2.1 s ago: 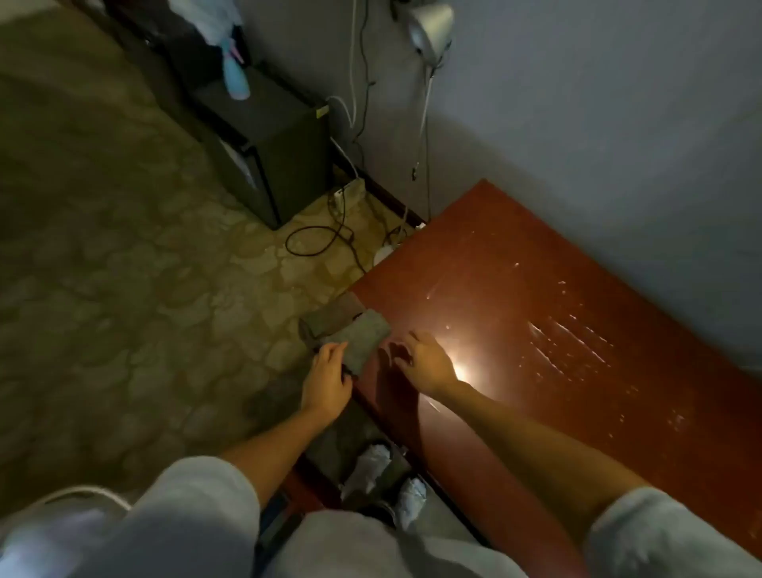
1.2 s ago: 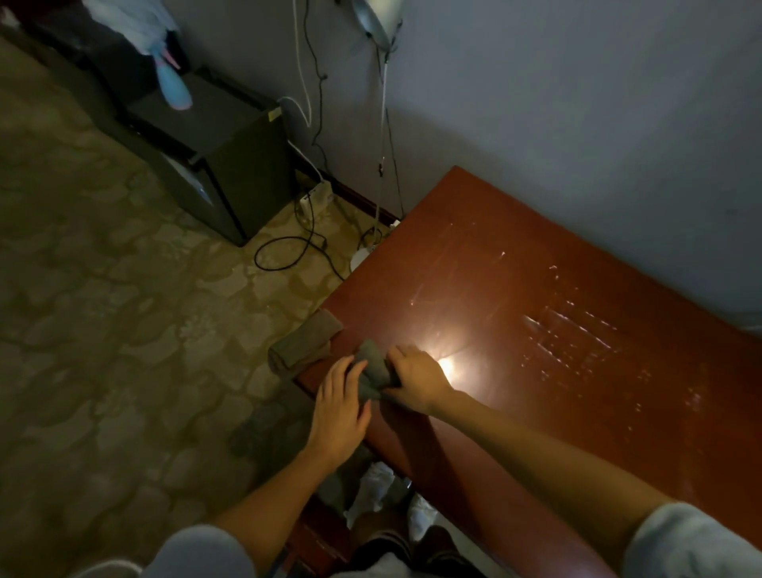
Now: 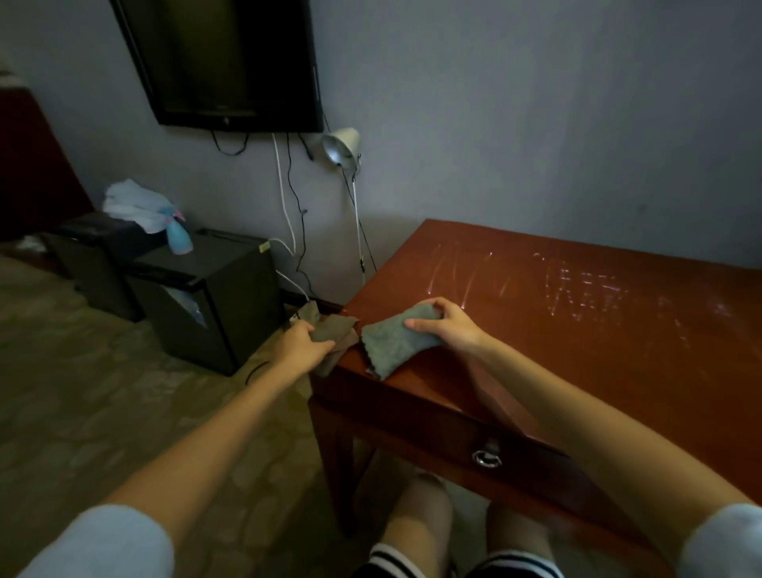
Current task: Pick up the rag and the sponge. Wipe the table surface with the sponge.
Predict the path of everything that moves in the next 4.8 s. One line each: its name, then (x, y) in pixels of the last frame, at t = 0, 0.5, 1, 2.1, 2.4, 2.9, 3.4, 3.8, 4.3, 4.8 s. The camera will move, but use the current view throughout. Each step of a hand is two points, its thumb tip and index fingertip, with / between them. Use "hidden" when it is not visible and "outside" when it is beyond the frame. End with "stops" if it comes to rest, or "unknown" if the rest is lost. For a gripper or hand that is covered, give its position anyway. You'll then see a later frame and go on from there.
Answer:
gray-green rag: (396, 340) (332, 342) (329, 336) stops
dark olive sponge pad: (331, 336) (278, 315) (339, 278) (389, 280) (395, 276) (382, 272) (380, 278) (391, 263) (389, 256) (397, 247)
left hand: (335, 341)/(316, 335) (276, 312)/(258, 302) (344, 286)/(343, 268) (354, 298)/(351, 309) (360, 286)/(356, 305) (360, 291)/(358, 303) (354, 289)/(355, 294) (349, 295)/(345, 284) (358, 290)/(358, 292) (379, 270)/(375, 277)
right hand: (404, 326)/(415, 310) (332, 322)/(344, 309) (354, 280)/(352, 253) (379, 304)/(368, 280) (390, 290)/(382, 268) (380, 287)/(371, 268) (374, 301)/(361, 281) (381, 278)/(384, 258) (385, 267)/(383, 250) (398, 257)/(392, 240)

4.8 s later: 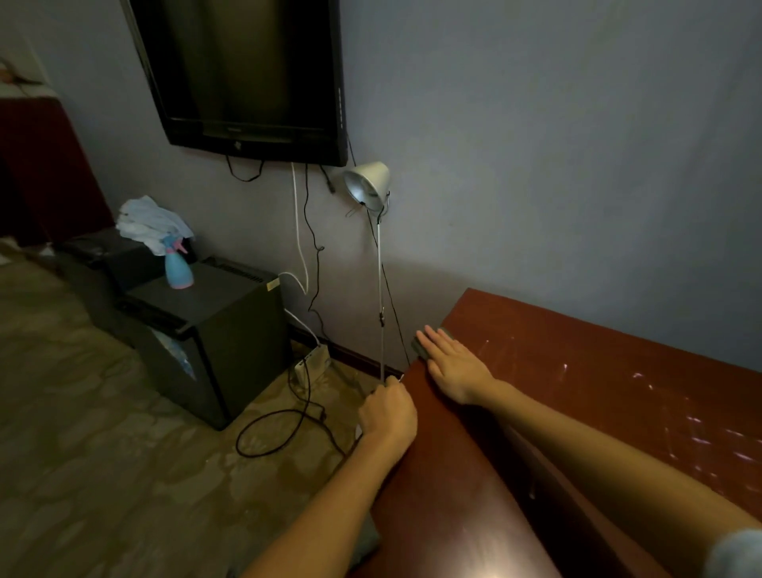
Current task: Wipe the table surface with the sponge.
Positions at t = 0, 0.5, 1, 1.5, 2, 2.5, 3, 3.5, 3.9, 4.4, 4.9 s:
dark olive sponge pad: (426, 344) (441, 322) (438, 320) (465, 329) (457, 325) (455, 318) (462, 302) (478, 303) (462, 305) (462, 314) (460, 321)
left hand: (396, 381)/(391, 384) (408, 357)/(405, 375) (409, 358)/(405, 376) (408, 358)/(405, 378) (408, 358)/(406, 379) stops
right hand: (426, 358)/(419, 328) (444, 333)/(440, 307) (438, 328)/(435, 305) (453, 327)/(470, 302) (446, 323)/(454, 300) (450, 316)/(453, 295) (482, 304)/(454, 297) (499, 306)/(468, 292) (485, 308)/(450, 292) (484, 317)/(452, 298) (484, 328)/(450, 306)

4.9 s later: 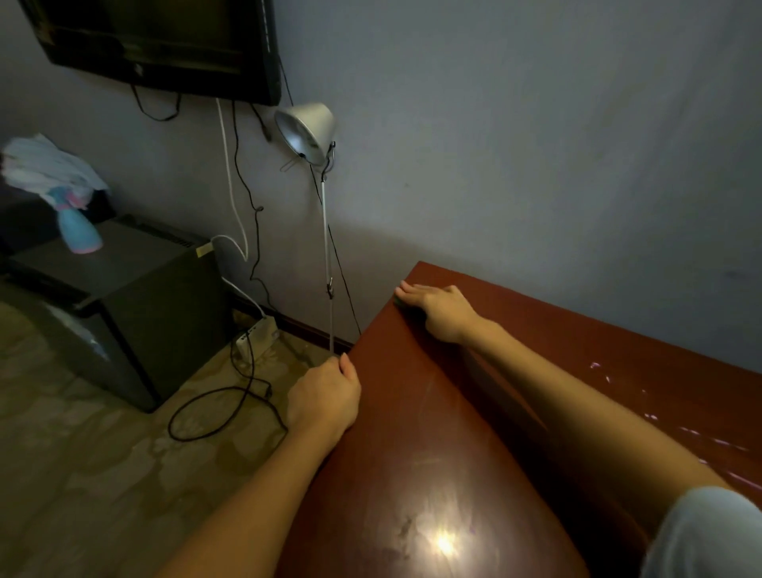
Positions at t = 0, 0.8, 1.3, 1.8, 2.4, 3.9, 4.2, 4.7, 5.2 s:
dark olive sponge pad: (407, 301) (464, 298) (462, 288) (453, 303) (452, 310) (420, 344) (405, 423) (418, 435) (387, 466)
left hand: (341, 350)/(343, 378) (367, 361)/(372, 326) (367, 357)/(373, 324) (366, 358)/(372, 326) (365, 357)/(371, 326) (365, 359)/(369, 329) (364, 358)/(368, 328) (364, 357)/(369, 330) (307, 436)/(326, 393)
right hand: (434, 310)/(397, 284) (489, 311)/(454, 281) (485, 296)/(452, 275) (482, 311)/(440, 287) (483, 319)/(441, 292) (450, 344)/(408, 333) (440, 449)/(385, 415) (450, 462)/(395, 413) (416, 495)/(360, 442)

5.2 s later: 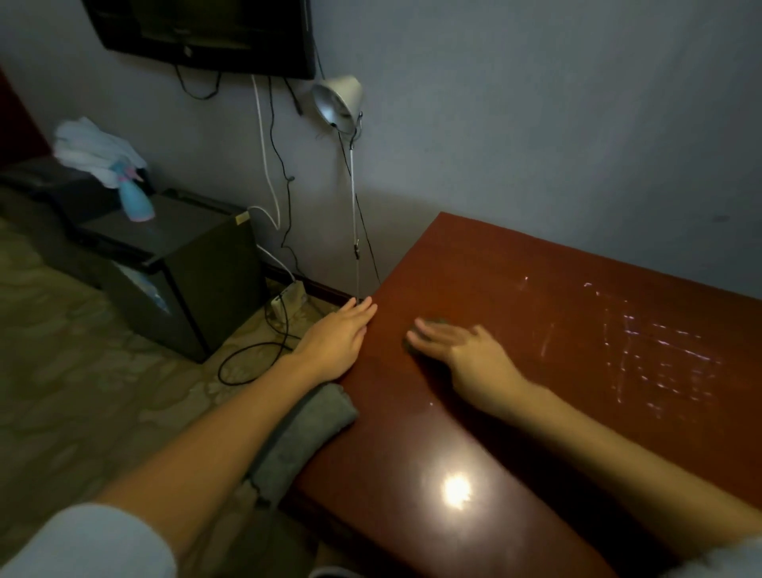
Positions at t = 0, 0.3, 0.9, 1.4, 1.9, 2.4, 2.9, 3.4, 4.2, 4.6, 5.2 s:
gray-green rag: (301, 441) (301, 441) (311, 416) (299, 408) (248, 406) (260, 399) (285, 399) (306, 392) (326, 398) (310, 404) (285, 432)
dark olive sponge pad: (425, 337) (422, 316) (400, 310) (365, 326) (302, 375) (290, 435) (315, 458) (315, 498) (396, 388) (407, 438) (418, 393)
left hand: (364, 325)/(375, 299) (354, 332)/(363, 315) (322, 353)/(327, 340) (327, 374)/(319, 349) (257, 358)/(256, 336) (269, 357)/(268, 337) (296, 352)/(293, 333) (315, 348)/(309, 330) (340, 352)/(340, 330) (315, 364)/(342, 345) (340, 356)/(357, 334)
right hand: (446, 357)/(406, 322) (451, 328)/(406, 303) (430, 324)/(390, 295) (394, 336)/(354, 310) (348, 376)/(289, 355) (340, 441)/(268, 422) (360, 475)/(285, 453) (366, 519)/(280, 501) (440, 398)/(381, 371) (466, 443)/(395, 425) (469, 402)/(404, 379)

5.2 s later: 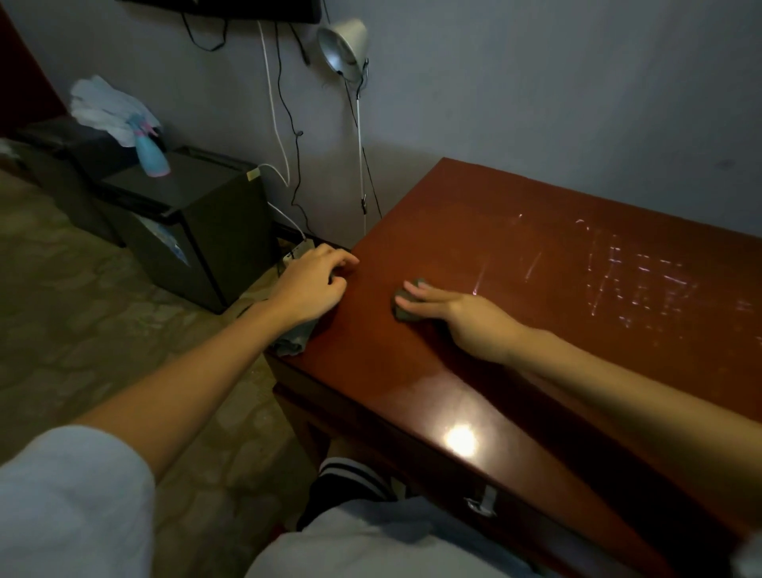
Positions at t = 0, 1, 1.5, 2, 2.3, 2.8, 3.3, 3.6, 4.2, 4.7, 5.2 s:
gray-green rag: (294, 331) (289, 301) (289, 301) hidden hidden hidden hidden hidden hidden hidden hidden
dark olive sponge pad: (410, 303) (430, 346) (436, 339) (452, 309) (417, 312) (423, 284) (442, 254) (488, 227) (497, 208) (498, 199) (513, 192)
left hand: (342, 274)/(358, 256) (383, 273)/(399, 255) (383, 273)/(396, 244) (388, 269)/(395, 244) (389, 269)/(394, 241) (398, 252)/(399, 223) (415, 228)/(413, 205) (429, 231)/(425, 208) stops
right hand: (455, 311)/(398, 290) (481, 358)/(420, 336) (490, 345)/(427, 331) (503, 318)/(442, 300) (466, 321)/(408, 306) (465, 293)/(413, 275) (477, 264)/(434, 242) (517, 236)/(480, 217) (526, 217)/(489, 198) (533, 209)/(494, 190) (546, 203)/(510, 182)

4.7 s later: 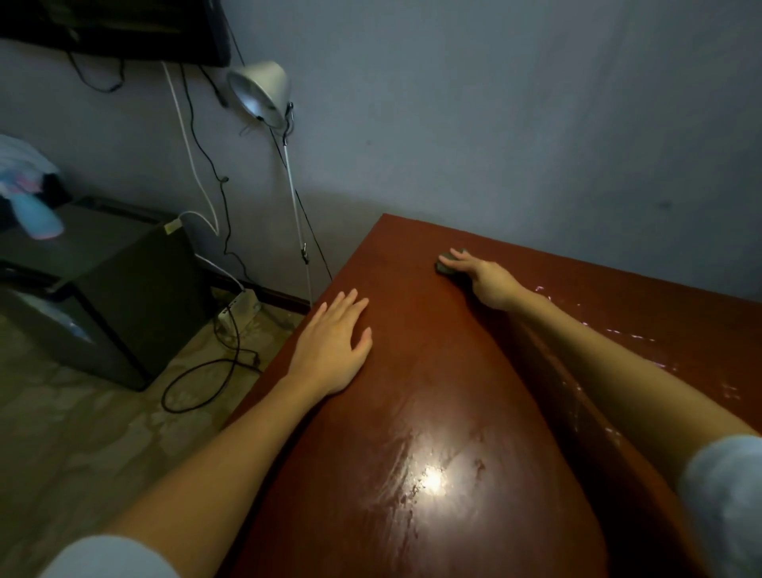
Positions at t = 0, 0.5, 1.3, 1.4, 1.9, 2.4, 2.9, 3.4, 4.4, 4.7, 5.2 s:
dark olive sponge pad: (448, 266) (463, 255) (415, 241) (381, 269) (409, 254) (492, 245) (526, 258) (498, 283) (453, 282) (516, 320) (442, 427)
left hand: (370, 321)/(366, 289) (371, 321)/(366, 287) (372, 320)/(368, 286) (371, 320)/(368, 286) (371, 321)/(368, 288) (372, 321)/(368, 287) (371, 320)/(368, 287) (371, 321)/(368, 289) (372, 321)/(368, 289) (363, 336)/(372, 303) (354, 414)/(354, 365)
right hand: (487, 277)/(442, 255) (501, 267)/(458, 243) (444, 252)/(410, 233) (421, 274)/(379, 262) (443, 266)/(404, 246) (521, 264)/(485, 239) (562, 276)/(520, 253) (543, 297)/(493, 270) (494, 299)/(448, 271) (566, 339)/(507, 305) (503, 440)/(429, 415)

